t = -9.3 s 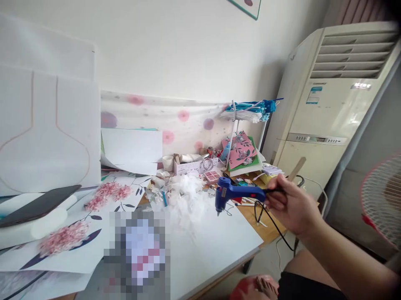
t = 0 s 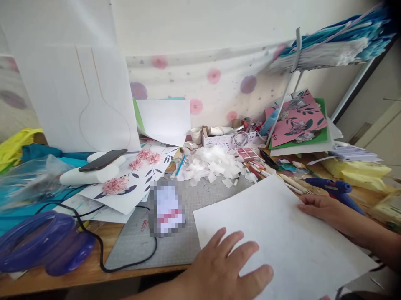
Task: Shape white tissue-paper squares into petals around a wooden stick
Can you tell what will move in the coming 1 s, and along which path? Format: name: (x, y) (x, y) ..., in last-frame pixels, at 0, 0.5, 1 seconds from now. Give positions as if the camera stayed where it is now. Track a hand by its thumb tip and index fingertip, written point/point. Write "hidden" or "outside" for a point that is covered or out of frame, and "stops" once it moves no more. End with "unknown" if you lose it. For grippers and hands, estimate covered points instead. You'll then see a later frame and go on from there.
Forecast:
large white paper sheet: (279, 246) (264, 240) (247, 242)
left hand: (258, 285)/(269, 271) (219, 269)/(238, 248) (210, 260)/(230, 252)

